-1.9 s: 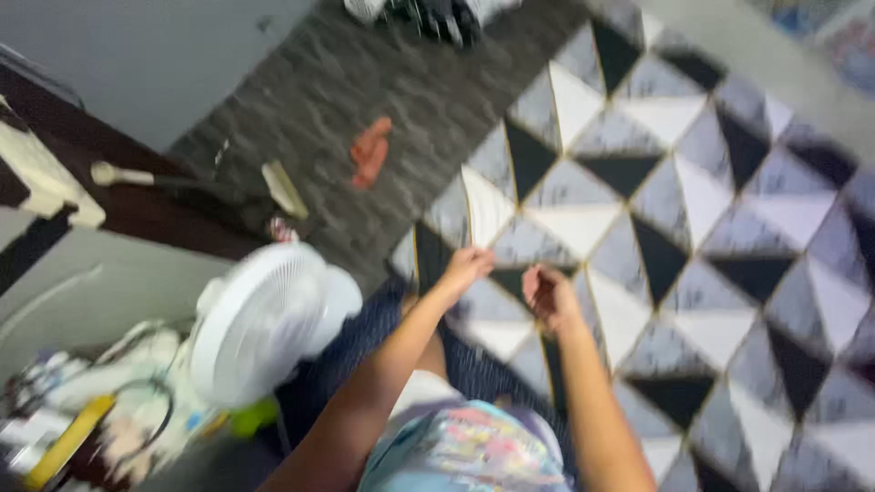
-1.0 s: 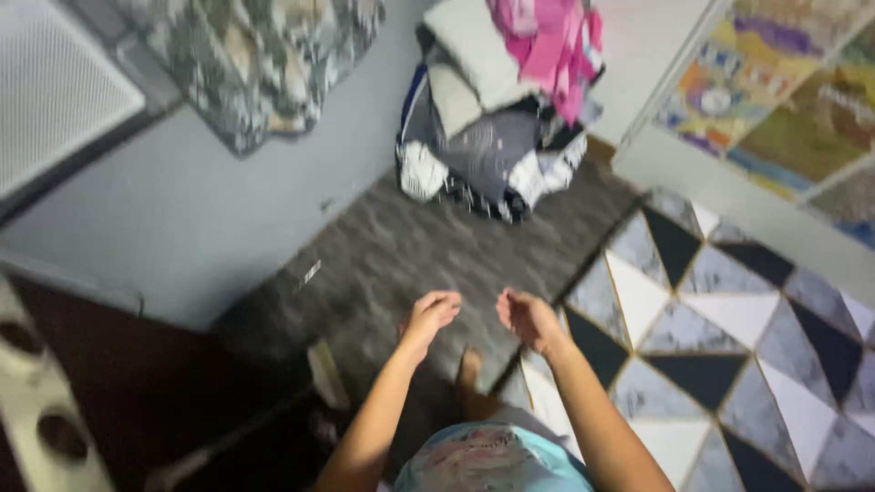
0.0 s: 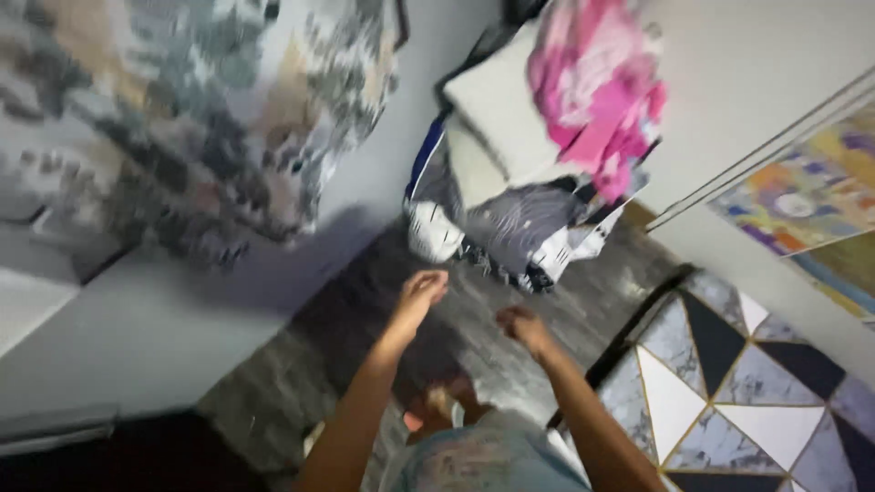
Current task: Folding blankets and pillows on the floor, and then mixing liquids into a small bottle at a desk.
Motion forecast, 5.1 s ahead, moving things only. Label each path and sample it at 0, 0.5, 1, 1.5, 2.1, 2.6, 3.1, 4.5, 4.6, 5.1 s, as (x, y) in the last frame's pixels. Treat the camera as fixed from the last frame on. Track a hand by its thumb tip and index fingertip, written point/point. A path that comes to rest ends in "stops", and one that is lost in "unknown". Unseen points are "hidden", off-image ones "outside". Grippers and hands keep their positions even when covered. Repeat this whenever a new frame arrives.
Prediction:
pink Hello Kitty blanket: (596, 85) (596, 85) (596, 85) (596, 85) (596, 85) outside outside (625, 287) (631, 239) (653, 263)
left hand: (442, 282)/(446, 278) (411, 316)/(417, 313) (364, 293)/(373, 291) (354, 239)/(362, 242) (402, 132)/(410, 136) (441, 95)/(442, 107) (430, 96)/(425, 88) (759, 137)/(768, 132) (676, 231)/(694, 230) (758, 201)/(766, 196)
right hand: (504, 326)/(498, 322) (489, 300)/(494, 302) (452, 285)/(456, 289) (446, 265)/(452, 266) (484, 132)/(483, 135) (521, 1)/outside outside outside/(861, 465) (872, 355)/(868, 362) (805, 457)/outside

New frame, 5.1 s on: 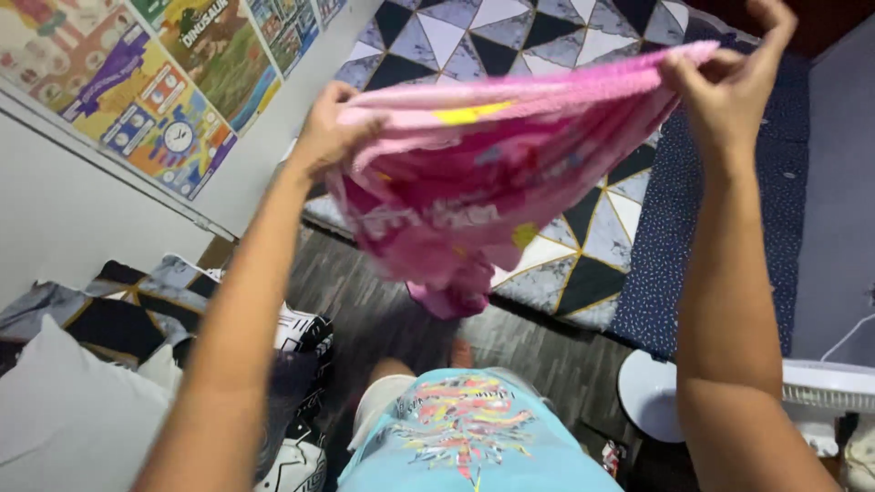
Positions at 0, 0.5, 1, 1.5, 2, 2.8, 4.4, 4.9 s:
pink Hello Kitty blanket: (479, 178) (492, 209) (609, 162) (505, 189) (494, 239) (483, 275) hidden hidden
left hand: (370, 104)/(353, 98) (552, 151)/(567, 96) (476, 220)/(486, 226) (305, 43)/(312, 51) (453, 237)/(463, 238) (395, 200)/(424, 211) unknown
right hand: (664, 59)/(742, 11) (524, 173)/(522, 145) (740, 87)/(755, 69) (872, 127)/(838, 133) (586, 245)/(576, 251) (584, 259)/(565, 269) unknown

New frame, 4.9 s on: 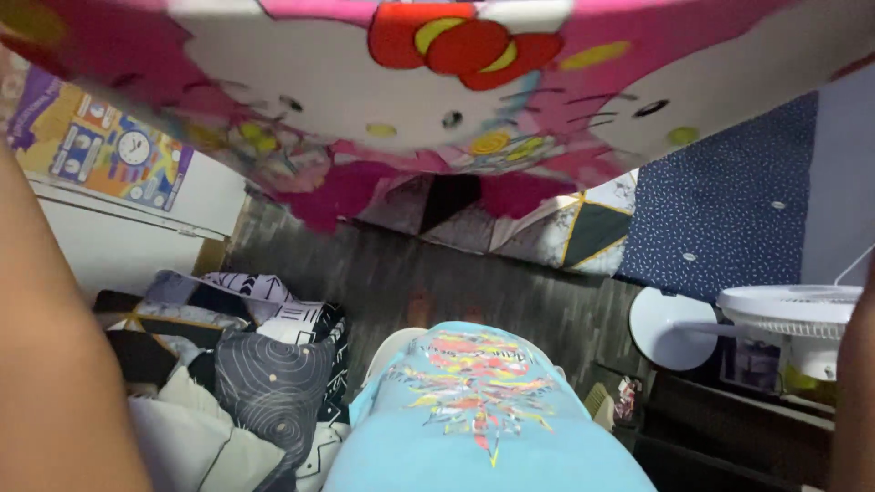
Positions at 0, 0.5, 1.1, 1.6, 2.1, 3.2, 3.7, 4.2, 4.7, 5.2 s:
pink Hello Kitty blanket: hidden (437, 158) (451, 239) (458, 248) (455, 227) (533, 168) (506, 133) (513, 3) (495, 179) (489, 220)

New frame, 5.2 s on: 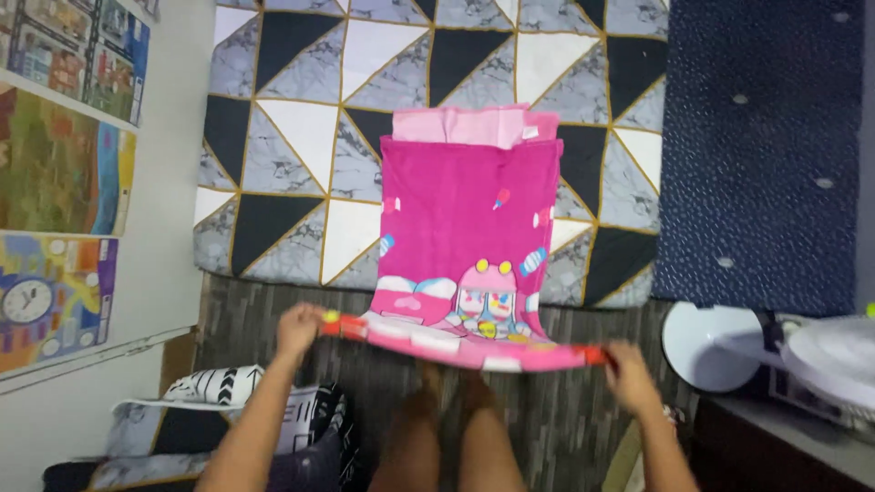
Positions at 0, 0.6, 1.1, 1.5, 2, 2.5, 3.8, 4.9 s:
pink Hello Kitty blanket: (465, 246) (474, 202) (459, 235) (467, 201) (471, 222) (459, 290) (486, 321) (564, 201)
left hand: (317, 313)/(323, 314) (339, 252)/(334, 255) (316, 306)/(318, 306) (386, 262)/(359, 259) (370, 310)/(361, 316) (335, 306)/(325, 303) (358, 303)/(355, 287) (401, 132)/(415, 123)
right hand: (610, 361)/(605, 344) (586, 292)/(582, 289) (566, 318)/(562, 306) (537, 258)/(563, 255) (527, 321)/(528, 325) (566, 335)/(580, 336) (575, 309)/(571, 304) (762, 197)/(755, 190)

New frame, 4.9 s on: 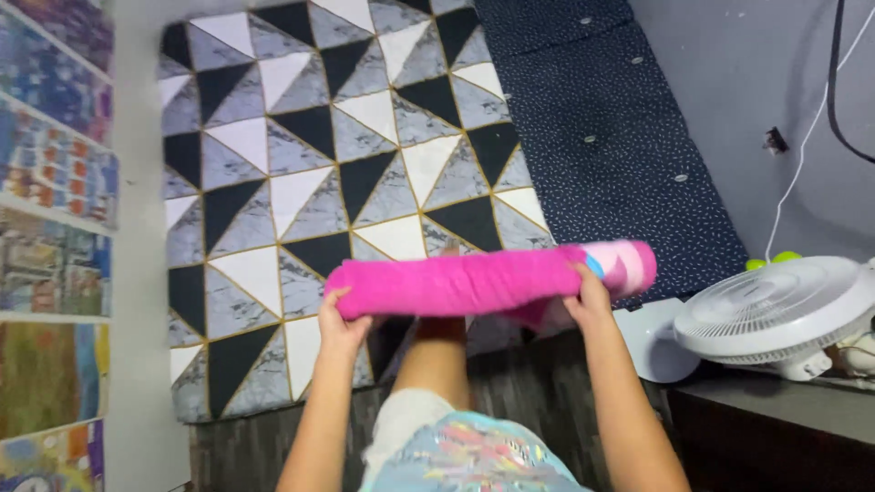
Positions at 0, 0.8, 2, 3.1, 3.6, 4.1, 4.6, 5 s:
pink Hello Kitty blanket: (485, 283) (540, 132) (585, 24) outside outside outside hidden hidden
left hand: (349, 284)/(358, 275) (438, 73)/(440, 72) outside (538, 3)/outside outside (568, 69)/(565, 69) (578, 164)/(569, 167) (577, 233)/(565, 235)
right hand: (574, 258)/(571, 254) (623, 92)/(620, 92) outside outside outside (528, 26)/(528, 34) (515, 100)/(516, 108) (493, 197)/(498, 203)

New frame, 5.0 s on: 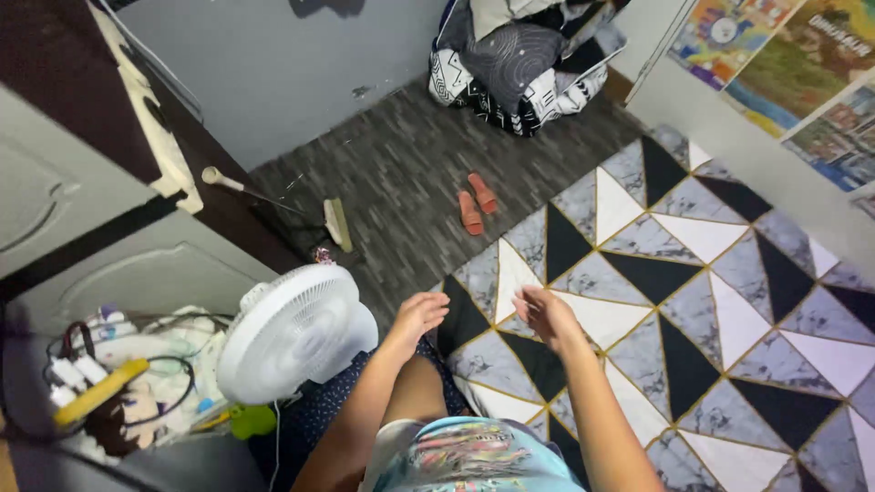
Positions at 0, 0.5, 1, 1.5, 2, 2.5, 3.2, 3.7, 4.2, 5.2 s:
white and dark arrow-print cushion: hidden hidden outside outside outside outside (452, 59) (449, 77) outside outside
marble triangle-pattern pillow: hidden hidden outside outside outside outside (497, 20) (519, 5) (580, 24) (531, 28)
left hand: (432, 301)/(442, 299) (392, 180)/(402, 180) (415, 115)/(423, 119) (447, 27)/(456, 34) (445, 9)/(449, 20) outside/(427, 25) (398, 70)/(407, 82) (392, 100)/(394, 116) (411, 54)/(415, 62) outside/(494, 19)
right hand: (533, 293)/(524, 294) (468, 165)/(462, 165) (471, 121)/(466, 122) (492, 24)/(486, 26) outside outside (508, 15)/(499, 30) outside (609, 33)/(606, 26) (556, 5)/(553, 7)

